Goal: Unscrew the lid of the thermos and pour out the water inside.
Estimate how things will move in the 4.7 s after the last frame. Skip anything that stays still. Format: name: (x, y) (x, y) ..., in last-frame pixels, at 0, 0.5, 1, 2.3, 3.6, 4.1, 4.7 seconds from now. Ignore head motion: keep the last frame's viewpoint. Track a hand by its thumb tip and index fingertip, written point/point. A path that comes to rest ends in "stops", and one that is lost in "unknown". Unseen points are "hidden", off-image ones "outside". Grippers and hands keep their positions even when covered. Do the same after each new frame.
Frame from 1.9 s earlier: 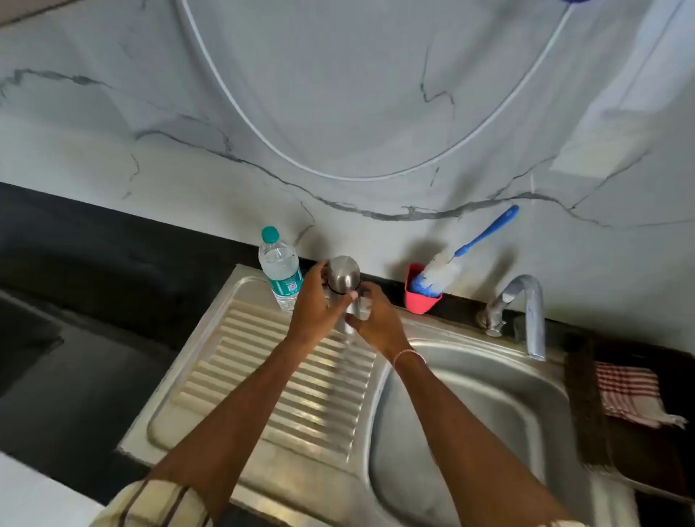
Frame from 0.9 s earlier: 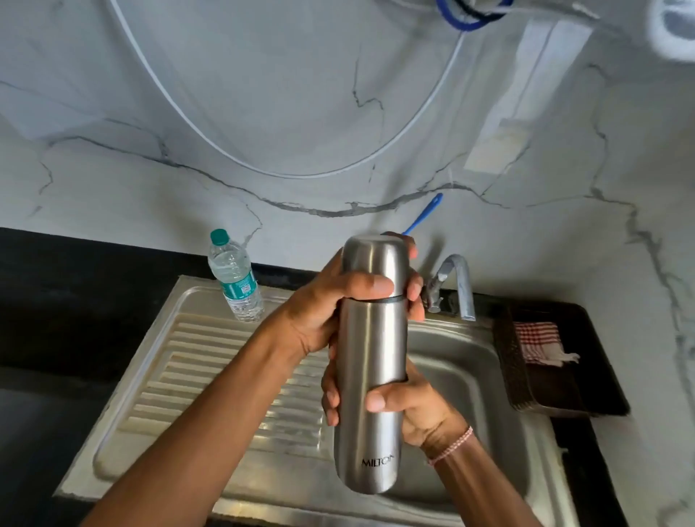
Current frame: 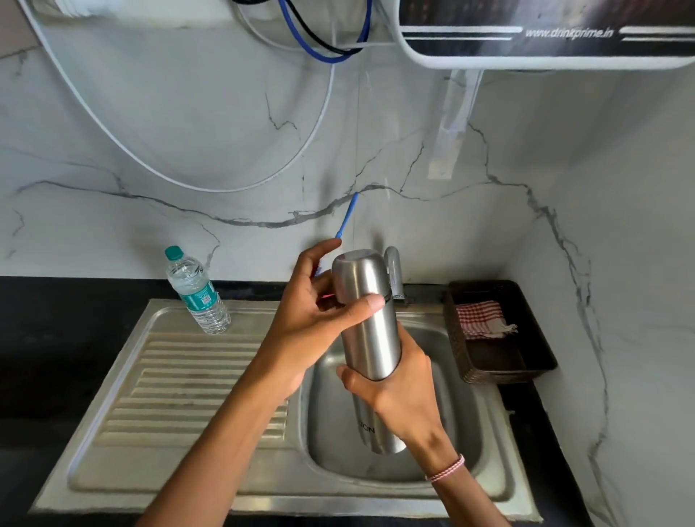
steel thermos: (375, 367) (372, 369) (381, 367) (383, 357) (353, 364) (345, 367) (346, 382)
steel cup lid: (361, 277) (334, 277) (317, 287) (293, 306) hidden (258, 374) (258, 374)
black thermos stopper: hidden hidden (363, 284) (377, 282) (344, 300) (326, 289) (319, 298)
left hand: (377, 305)/(343, 246) (381, 272)/(344, 276) (327, 272)/(334, 274) (320, 326)/(297, 289) (281, 351)/(262, 323) (358, 300)/(353, 279) (354, 305)/(344, 294)
right hand: (340, 372)/(367, 336) (336, 378)/(368, 337) (347, 375)/(379, 342) (349, 363)/(378, 336) (323, 372)/(350, 340) (316, 379)/(331, 344) (318, 398)/(327, 360)

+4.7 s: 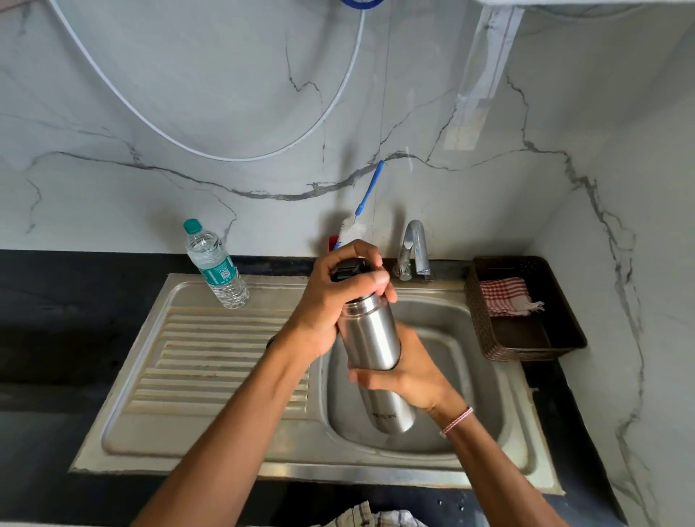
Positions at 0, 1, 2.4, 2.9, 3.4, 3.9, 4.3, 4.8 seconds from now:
steel thermos: (376, 359) (394, 374) (391, 362) (380, 366) (381, 368) (401, 367) (400, 383) (396, 390)
black thermos stopper: (352, 272) (376, 291) (300, 311) (263, 382) (274, 386) stops
left hand: (389, 279)/(377, 268) (388, 320)/(382, 267) (299, 319)/(299, 301) (278, 394)/(258, 371) (286, 400)/(270, 372) (292, 411)/(248, 391) (301, 426)/(264, 399) (301, 428)/(265, 400)
right hand: (348, 374)/(356, 336) (363, 387)/(380, 342) (360, 379)/(390, 346) (350, 382)/(379, 351) (352, 385)/(380, 351) (377, 389)/(404, 357) (393, 410)/(403, 368) (395, 417)/(394, 368)

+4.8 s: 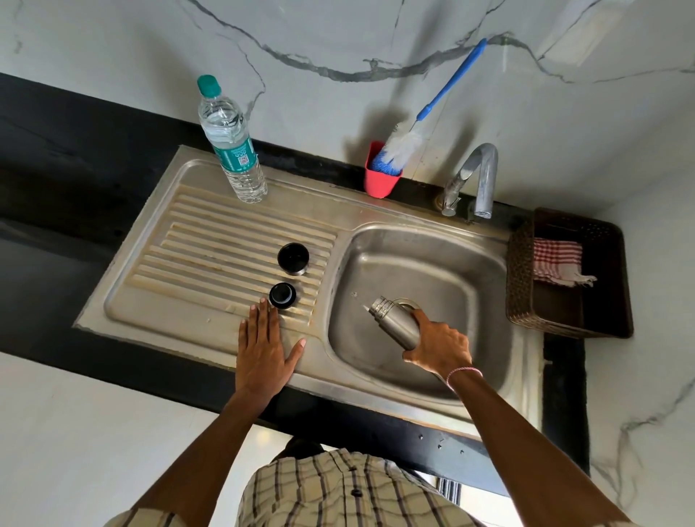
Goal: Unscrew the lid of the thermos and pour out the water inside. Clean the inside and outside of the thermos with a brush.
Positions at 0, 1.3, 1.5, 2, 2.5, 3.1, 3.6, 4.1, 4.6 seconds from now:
steel thermos: (406, 330) (435, 299) (443, 293) (457, 279) (446, 296) (417, 310) (402, 308) (374, 286) (344, 232)
left hand: (302, 342)/(269, 307) (302, 342)/(270, 308) (301, 342)/(270, 308) (301, 343)/(270, 308) (302, 343)/(270, 309) (300, 343)/(270, 307) (284, 342)/(273, 317) (386, 332)/(362, 271) (370, 251)/(341, 214)
right hand: (399, 356)/(409, 308) (417, 302)/(422, 287) (421, 288)/(430, 282) (425, 274)/(437, 266) (416, 302)/(426, 293) (404, 331)/(412, 293) (379, 321)/(410, 284) (352, 310)/(380, 272) (420, 125)/(416, 109)

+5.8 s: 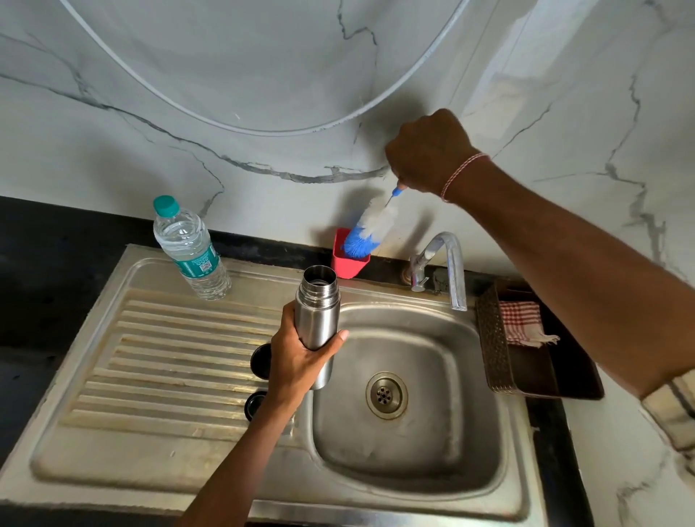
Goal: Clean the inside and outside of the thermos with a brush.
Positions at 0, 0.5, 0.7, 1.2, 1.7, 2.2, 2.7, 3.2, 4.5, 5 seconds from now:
steel thermos: (317, 325) (317, 329) (316, 330) (317, 332) (316, 332) (317, 338) (325, 349) (344, 343) (342, 335) (342, 334)
blue and white bottle brush: (388, 203) (376, 214) (391, 200) (382, 221) (399, 212) (448, 269) (449, 351) (511, 366) (535, 394) (522, 386)
left hand: (345, 335)/(312, 307) (348, 337)/(311, 310) (345, 340)/(310, 312) (346, 341)/(313, 314) (345, 344)/(312, 315) (347, 352)/(313, 321) (352, 355)/(328, 336) (372, 362)/(358, 323) (343, 375)/(365, 330) (341, 373)/(366, 326)
right hand: (413, 164)/(415, 165) (409, 181)/(402, 189) (420, 167)/(425, 164) (416, 195)/(410, 203) (429, 185)/(442, 183) (496, 297)/(493, 299) (486, 402)/(482, 396) (578, 412)/(584, 400) (643, 426)/(647, 417) (617, 420)/(636, 422)

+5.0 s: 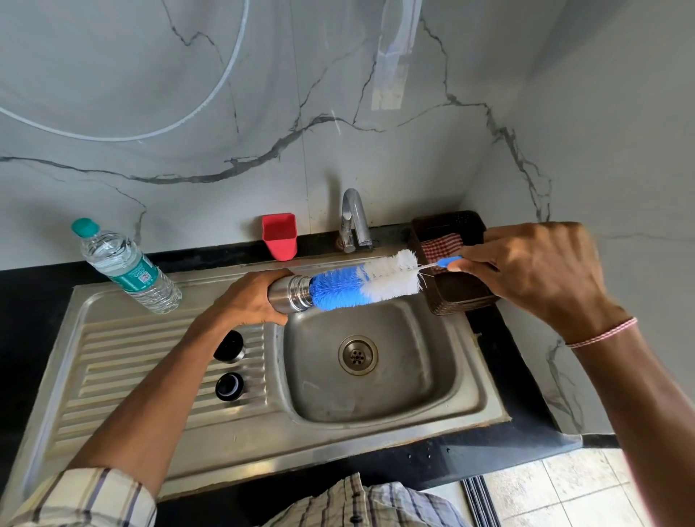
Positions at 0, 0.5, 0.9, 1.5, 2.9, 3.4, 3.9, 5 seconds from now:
steel thermos: (277, 296) (293, 300) (318, 309) (314, 316) (311, 320) (310, 318) (300, 312) (306, 309)
blue and white bottle brush: (400, 273) (374, 296) (380, 326) (371, 322) (367, 327) (367, 322) (374, 318) (363, 316)
left hand: (284, 327)/(297, 284) (299, 330)/(314, 292) (330, 337)/(343, 298) (324, 347)/(336, 310) (326, 347)/(333, 308) (326, 345)/(332, 306) (314, 340)/(323, 300) (318, 337)/(329, 298)
right hand: (459, 268)/(479, 268) (414, 290)/(437, 288) (388, 320)/(402, 349) (412, 327)/(406, 320) (384, 323)/(394, 329) (403, 337)/(407, 335) (430, 333)/(439, 325) (390, 311)/(412, 319)

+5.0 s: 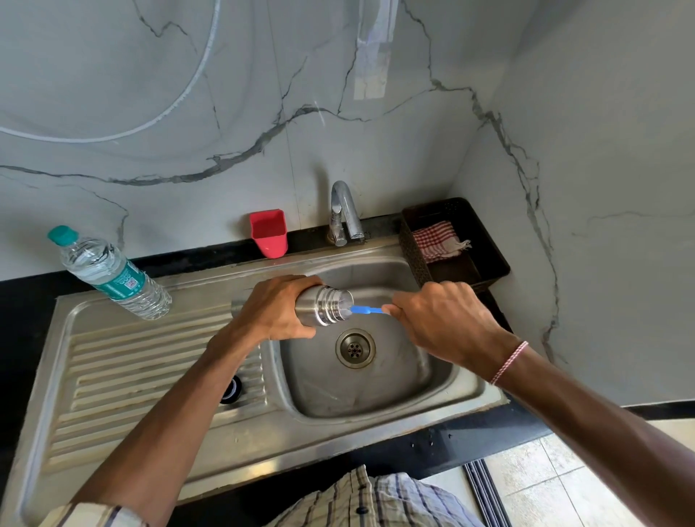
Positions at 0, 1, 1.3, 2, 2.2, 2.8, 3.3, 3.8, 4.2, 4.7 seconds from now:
steel thermos: (301, 306) (309, 317) (309, 315) (307, 320) (307, 324) (294, 323) (296, 318) (302, 324) (299, 320) (304, 318)
blue and white bottle brush: (359, 310) (369, 327) (371, 327) (366, 325) (367, 336) (365, 332) (361, 334) (361, 340) (359, 328) (363, 319)
left hand: (315, 333)/(323, 294) (327, 343)/(335, 303) (327, 342)/(335, 301) (325, 346)/(331, 304) (322, 351)/(330, 310) (310, 350)/(318, 309) (313, 344)/(322, 304) (317, 350)/(330, 312) (317, 347)/(326, 306) (321, 345)/(329, 305)
right hand: (386, 303)/(409, 310) (382, 323)/(392, 342) (395, 332)/(397, 344) (398, 330)/(399, 330) (391, 336)/(394, 340) (404, 332)/(415, 346) (407, 338)/(410, 357) (395, 344)/(403, 364) (406, 332)/(399, 336) (399, 322)/(395, 326)

